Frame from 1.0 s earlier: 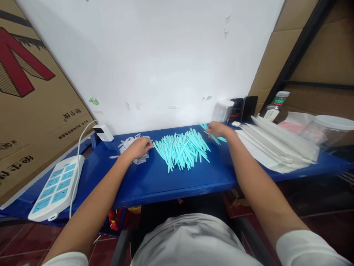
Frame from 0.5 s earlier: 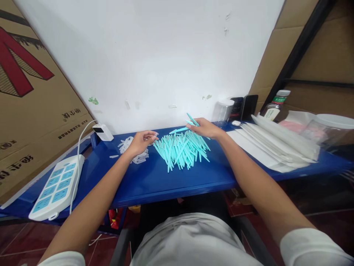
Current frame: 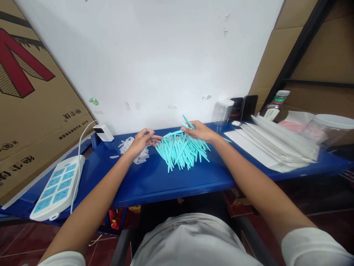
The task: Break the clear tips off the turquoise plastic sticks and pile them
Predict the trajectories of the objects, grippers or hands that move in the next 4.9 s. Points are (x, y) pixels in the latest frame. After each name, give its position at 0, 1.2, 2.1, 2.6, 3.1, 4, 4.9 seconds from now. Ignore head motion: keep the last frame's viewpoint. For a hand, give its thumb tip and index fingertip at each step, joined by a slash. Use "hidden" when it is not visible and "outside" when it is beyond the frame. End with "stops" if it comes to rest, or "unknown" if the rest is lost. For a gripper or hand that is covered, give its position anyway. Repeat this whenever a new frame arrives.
small bunch of turquoise sticks: (186, 128) (186, 126) (186, 126) (187, 125) (186, 126) (220, 127) hidden
clear plastic tip: (148, 133) (161, 136) (162, 136) (163, 136) (163, 138) hidden hidden
left hand: (157, 132)/(155, 136) (161, 138)/(159, 137) (162, 139)/(160, 138) (162, 140)/(160, 139) (162, 140)/(160, 139) (152, 143)/(151, 143) (148, 151)/(147, 149)
right hand: (180, 128)/(185, 132) (180, 126)/(185, 130) (182, 125)/(189, 129) (183, 125)/(190, 129) (182, 125)/(188, 129) (218, 127)/(219, 128) (195, 129)/(198, 131)

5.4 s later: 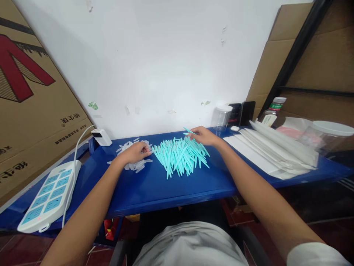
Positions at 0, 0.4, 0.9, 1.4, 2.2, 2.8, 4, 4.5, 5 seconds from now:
pair of turquoise sticks: (191, 134) (178, 140) (178, 141) (176, 144) (177, 140) (208, 132) hidden hidden hidden
turquoise plastic stick: hidden hidden hidden hidden hidden hidden (182, 136) (171, 144) (174, 141)
left hand: (153, 154)/(148, 155) (161, 147)/(159, 148) (162, 145)/(161, 143) (166, 150)/(165, 148) (160, 145)/(159, 143) (152, 159)/(149, 156) (157, 149)/(155, 150) (161, 145)/(160, 144) (162, 144)/(161, 141)
right hand: (187, 135)/(192, 141) (177, 143)/(177, 143) (175, 142)/(178, 146) (172, 147)/(173, 145) (176, 140)/(179, 143) (210, 130)/(212, 132) (183, 138)/(183, 139) (175, 146)/(174, 147) (176, 142)/(177, 144)

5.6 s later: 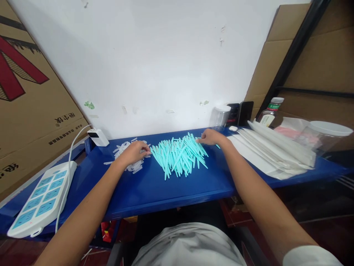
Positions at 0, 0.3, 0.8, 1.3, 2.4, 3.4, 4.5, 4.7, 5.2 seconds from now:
large bunch of turquoise sticks: hidden hidden (194, 141) (190, 136) (184, 133) (177, 135) (175, 137) (175, 137) (172, 141)
clear plastic tip: hidden hidden hidden hidden hidden (155, 139) (158, 140) (159, 142) (162, 146)
left hand: (151, 152)/(150, 154) (151, 152)/(150, 154) (152, 146)/(151, 148) (152, 145)/(151, 146) (154, 141)/(152, 143) (156, 141)/(152, 142) (157, 142)/(155, 142) (158, 143)/(157, 141) (162, 147)/(162, 147)
right hand: (197, 142)/(204, 144) (195, 144)/(202, 148) (193, 145)/(200, 147) (193, 140)/(197, 142) (187, 137)/(191, 141) (176, 138)/(181, 142) (175, 140)/(182, 144) (175, 141)/(183, 145) (172, 146)/(179, 148)

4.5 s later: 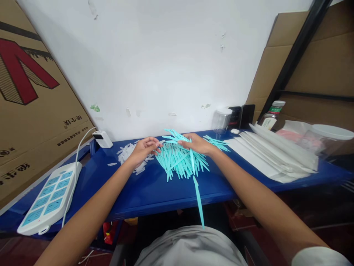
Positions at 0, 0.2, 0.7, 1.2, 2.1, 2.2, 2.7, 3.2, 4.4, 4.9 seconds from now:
left hand: (161, 144)/(158, 144) (162, 145)/(160, 143) (165, 149)/(164, 149) (153, 159)/(151, 156) (158, 144)/(157, 145) (157, 144)/(157, 145) (157, 143)/(156, 144) (158, 144)/(157, 145) (153, 157)/(151, 155) (153, 157)/(150, 157)

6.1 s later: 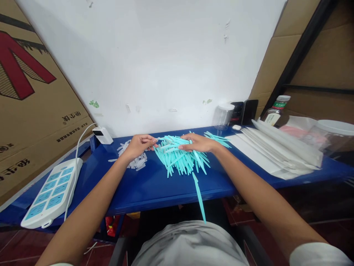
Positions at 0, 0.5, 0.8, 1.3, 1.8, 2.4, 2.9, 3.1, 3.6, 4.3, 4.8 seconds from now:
large bunch of turquoise sticks: (178, 143) (178, 141) (178, 143) (176, 147) (178, 141) (179, 137) (180, 134) (180, 134) (178, 135) (177, 140) (177, 142)
clear plastic tip: (158, 139) (156, 137) (159, 140) (162, 148) hidden hidden hidden hidden hidden hidden hidden
clear plastic tip: hidden hidden hidden hidden hidden hidden hidden hidden (155, 137) (162, 140) (162, 139)
left hand: (157, 140)/(156, 143) (155, 138)/(156, 140) (158, 140)/(157, 143) (164, 147)/(161, 151) (150, 151)/(147, 150) (147, 157)/(147, 156) (150, 156)/(147, 155) (152, 154)/(148, 154) (158, 140)/(157, 135) (163, 141)/(161, 142) (164, 142)/(160, 142)
right hand: (179, 150)/(187, 150) (180, 149)/(187, 149) (179, 150)/(187, 150) (179, 155)/(184, 154) (179, 147)/(182, 148) (180, 138)/(184, 149) (179, 136)/(185, 148) (179, 137)/(192, 144) (178, 139)/(194, 141) (176, 141)/(191, 144) (176, 144)/(189, 146)

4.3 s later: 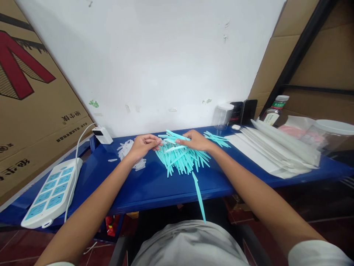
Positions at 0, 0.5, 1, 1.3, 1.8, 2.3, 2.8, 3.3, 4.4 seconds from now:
large bunch of turquoise sticks: (177, 140) (176, 142) (174, 143) (175, 142) (174, 139) (176, 137) (177, 136) (180, 133) (197, 119)
left hand: (162, 141)/(160, 142) (164, 142)/(159, 142) (168, 145)/(163, 147) (168, 143)/(163, 145) (165, 143)/(162, 144) (147, 152)/(144, 151) (154, 164)/(152, 158) (205, 215)/(212, 203) (181, 163)/(185, 151)
right hand: (176, 141)/(191, 144) (175, 144)/(188, 146) (172, 147)/(187, 146) (172, 144)/(186, 146) (175, 139)/(185, 145) (176, 136)/(187, 144) (177, 136)/(184, 145) (181, 132)/(189, 140) (196, 117)/(196, 128)

